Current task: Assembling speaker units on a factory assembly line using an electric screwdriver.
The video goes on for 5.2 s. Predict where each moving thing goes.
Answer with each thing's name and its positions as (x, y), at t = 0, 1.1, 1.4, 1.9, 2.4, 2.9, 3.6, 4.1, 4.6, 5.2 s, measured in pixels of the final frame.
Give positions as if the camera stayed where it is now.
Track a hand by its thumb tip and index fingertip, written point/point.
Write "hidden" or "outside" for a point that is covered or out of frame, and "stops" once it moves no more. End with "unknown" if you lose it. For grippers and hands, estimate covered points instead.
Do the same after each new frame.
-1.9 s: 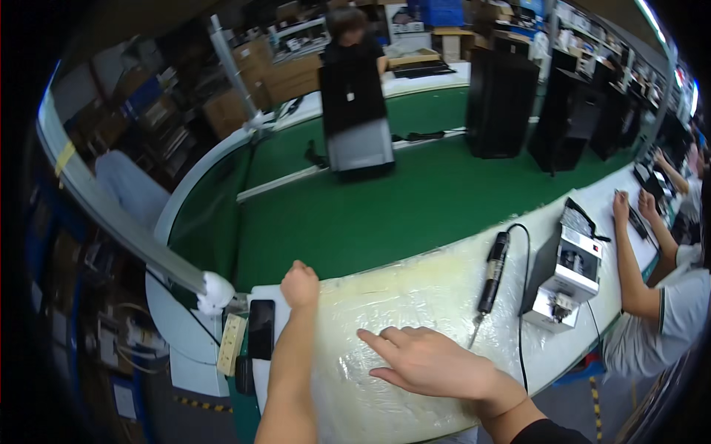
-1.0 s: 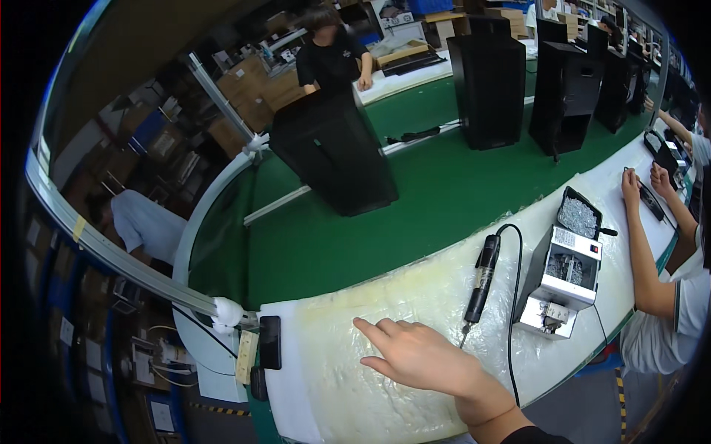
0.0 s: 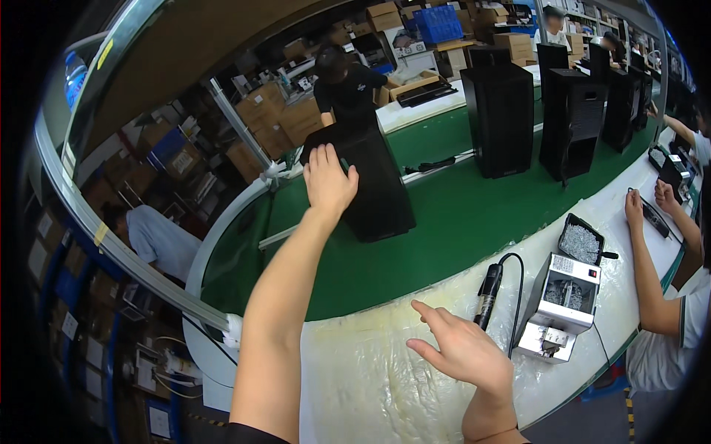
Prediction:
black speaker cabinet with power cord: (367, 181) (342, 263) (340, 384) (355, 395) (362, 404) (353, 409) (362, 414) (363, 413) (360, 413) (365, 409)
black corded electric screwdriver: (487, 297) (487, 297) (487, 297) (489, 306) (552, 343) (601, 335) (343, 360) (326, 310) (334, 295) (611, 335)
left hand: (347, 166)/(328, 143) (248, 245)/(266, 255) (231, 386)/(255, 379) (251, 392)/(258, 414) (253, 394)/(262, 415) (318, 382)/(317, 365) (389, 379)/(378, 349) (391, 381)/(378, 349) (390, 381)/(377, 349) (385, 375)/(373, 342)
right hand: (415, 343)/(422, 303) (448, 310)/(461, 278) (476, 281)/(489, 264) (486, 300)/(505, 301) (551, 344)/(558, 318) (591, 316)/(625, 304) (324, 332)/(365, 274) (308, 297)/(326, 275) (307, 301)/(328, 273) (604, 313)/(641, 302)

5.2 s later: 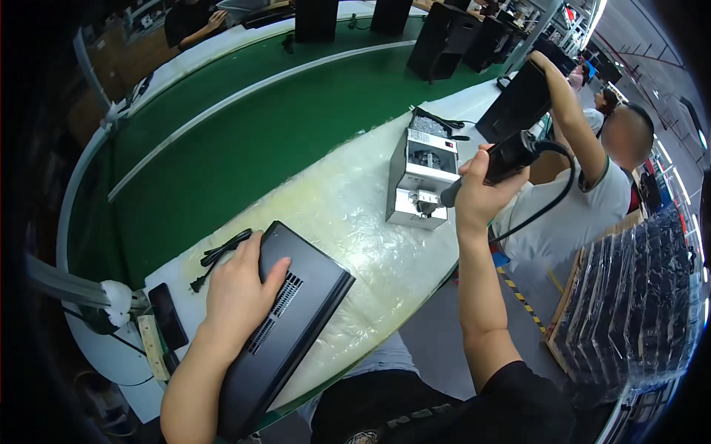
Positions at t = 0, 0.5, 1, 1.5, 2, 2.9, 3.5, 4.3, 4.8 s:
black speaker cabinet with power cord: (278, 322) (264, 328) (264, 350) (263, 351) (256, 358) (221, 306) (292, 264) (297, 266) (284, 251)
black corded electric screwdriver: (491, 169) (490, 177) (78, 358) (90, 331) (80, 299) (478, 158) hidden hidden (569, 123)
left hand: (284, 261)/(257, 231) (231, 333)/(205, 310) (236, 342)/(207, 323) (238, 345)/(207, 322) (223, 345)/(202, 328) (145, 234)/(138, 212) (347, 173)/(293, 138) (347, 175)/(293, 141) (116, 179)/(174, 187)
right hand: (478, 152)/(510, 144) (489, 160)/(518, 141) (81, 374)/(61, 250) (100, 374)/(94, 272) (95, 343)/(81, 251) (469, 147)/(496, 132) unknown

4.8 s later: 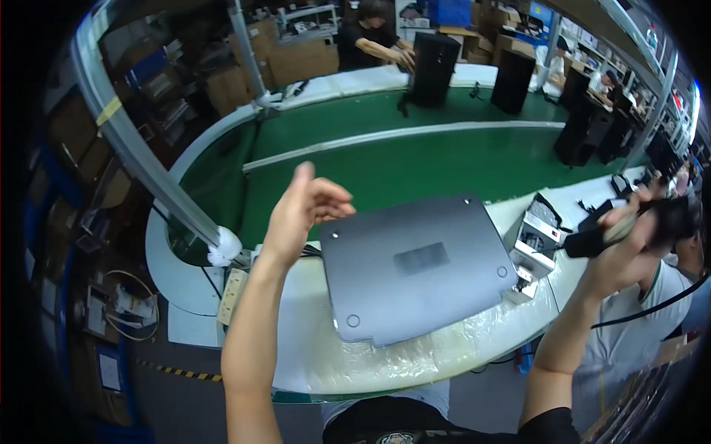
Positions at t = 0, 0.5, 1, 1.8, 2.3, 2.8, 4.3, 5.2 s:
black speaker cabinet with power cord: (413, 270) (420, 263) (392, 298) (386, 313) (385, 308) (382, 300) (388, 304) (395, 286)
black corded electric screwdriver: (628, 228) (569, 248) (587, 242) (386, 179) (387, 170) (581, 254) (284, 210) (559, 232)
left hand: (307, 170)/(347, 195) (333, 186)/(355, 208) (403, 262)/(389, 250) (381, 290)/(365, 262) (382, 290)/(364, 264) (278, 305)/(267, 287) (335, 292)/(328, 279) (317, 293)/(314, 276)
right hand: (651, 212)/(650, 190) (562, 242)/(586, 235) (611, 225)/(622, 200) (362, 197)/(391, 154) (352, 196)/(389, 152) (582, 234)/(609, 218) (262, 236)/(295, 183) (563, 215)/(591, 200)

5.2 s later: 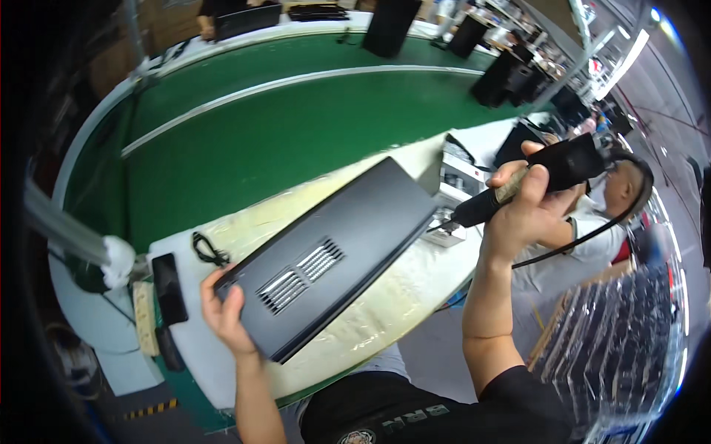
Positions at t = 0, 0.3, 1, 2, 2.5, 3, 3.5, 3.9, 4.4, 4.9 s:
black speaker cabinet with power cord: (324, 258) (338, 253) (291, 292) (278, 308) (316, 239) (307, 137) (315, 58) (320, 58) (312, 84) (312, 84)
black corded electric screwdriver: (528, 181) (506, 195) (134, 253) (99, 248) (470, 245) (467, 200) (467, 180) (424, 164) (348, 188) (345, 196)
left hand: (236, 289)/(226, 268) (231, 289)/(227, 266) (252, 284)/(242, 264) (251, 285)/(243, 266) (220, 264)/(240, 259) (267, 212)/(278, 191) (254, 57)/(257, 68) (265, 54)/(261, 54) (245, 243)/(251, 240) (248, 242)/(255, 239)
right hand: (536, 163)/(559, 150) (501, 186)/(526, 180) (174, 224)/(217, 83) (122, 273)/(150, 167) (553, 241)/(535, 143) (491, 196)/(469, 173) (471, 175)/(470, 162) (415, 157)/(427, 140) (337, 171)/(350, 157) (335, 182)/(354, 163)

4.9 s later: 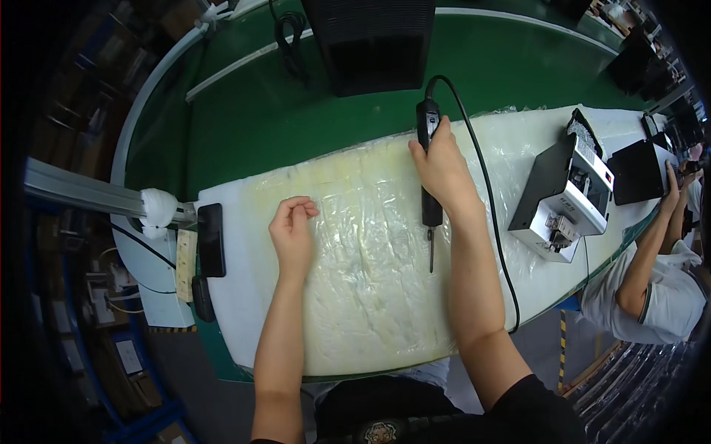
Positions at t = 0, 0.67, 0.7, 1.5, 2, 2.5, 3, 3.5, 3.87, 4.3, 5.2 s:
left hand: (300, 205)/(309, 202) (300, 203)/(308, 198) (300, 202)/(309, 197) (341, 190)/(348, 185) (361, 187)/(357, 178) (354, 185)/(362, 187) (357, 184)/(367, 186) (357, 183)/(368, 185) (353, 183)/(370, 183) (354, 186)/(372, 184) (358, 189)/(367, 190)
right hand: (419, 143)/(448, 121) (374, 202)/(375, 147) (375, 200)/(377, 144) (369, 201)/(371, 158) (359, 209)/(359, 167) (352, 190)/(359, 187) (365, 166)/(364, 155) (363, 161)/(353, 140) (359, 163)/(345, 139) (351, 177)/(333, 149) (342, 199)/(318, 170)

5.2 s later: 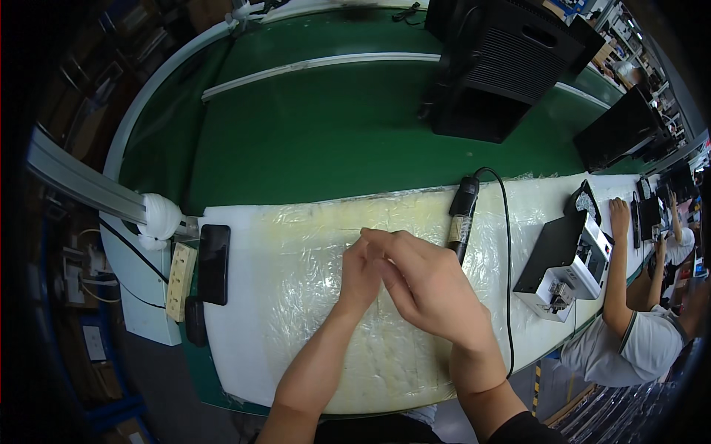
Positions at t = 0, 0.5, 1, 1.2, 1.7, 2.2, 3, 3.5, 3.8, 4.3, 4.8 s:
left hand: (384, 240)/(391, 240) (381, 232)/(388, 238) (387, 238)/(392, 240) (373, 228)/(386, 236) (384, 241)/(390, 238) (383, 233)/(389, 237) (381, 230)/(389, 237) (384, 238)/(392, 240) (378, 233)/(388, 238) stops
right hand: (390, 261)/(372, 230) (398, 229)/(395, 202) (399, 255)/(391, 225) (422, 240)/(413, 216) (379, 254)/(379, 211) (405, 235)/(407, 204) (398, 231)/(399, 211) (386, 261)/(388, 239) (386, 245)/(391, 222) (378, 256)/(389, 234) (389, 214)/(388, 191)

